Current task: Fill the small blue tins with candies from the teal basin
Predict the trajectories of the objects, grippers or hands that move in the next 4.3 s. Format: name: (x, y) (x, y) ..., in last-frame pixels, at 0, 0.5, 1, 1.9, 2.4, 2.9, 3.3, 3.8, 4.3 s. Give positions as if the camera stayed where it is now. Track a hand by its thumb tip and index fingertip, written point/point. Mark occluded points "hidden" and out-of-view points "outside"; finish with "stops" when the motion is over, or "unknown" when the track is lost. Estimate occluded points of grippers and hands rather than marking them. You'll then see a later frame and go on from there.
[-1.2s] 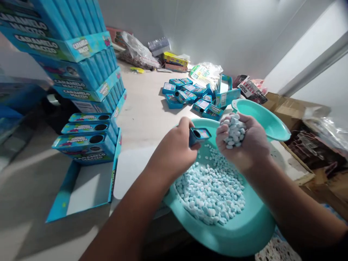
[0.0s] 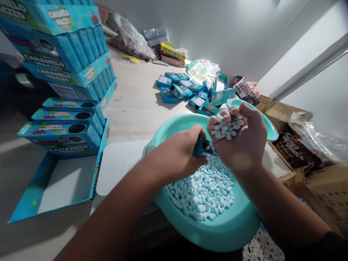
small blue candy tin: (202, 147) (202, 147) (201, 142) (195, 137) (176, 102) (93, 138) (117, 153) (114, 152) (114, 152)
handful of pale blue candies: (227, 125) (211, 145) (211, 142) hidden hidden hidden hidden hidden hidden
small blue candy tin: (180, 91) (180, 91) (180, 91) (180, 91) (180, 91) (180, 91) (180, 91) (172, 92) (217, 83)
left hand: (206, 159)/(206, 145) (207, 159)/(208, 142) (202, 150)/(198, 137) (201, 145)/(196, 131) (183, 110)/(161, 75) (103, 138)/(72, 96) (109, 155)/(116, 125) (60, 126)/(36, 107) (193, 153)/(204, 110)
right hand: (247, 98)/(235, 118) (254, 93)/(223, 119) (220, 113)/(213, 123) (200, 132)/(197, 132) (206, 123)/(200, 121) (202, 104)/(205, 100) (191, 103)/(193, 85) (174, 98)/(174, 92) (205, 100)/(223, 70)

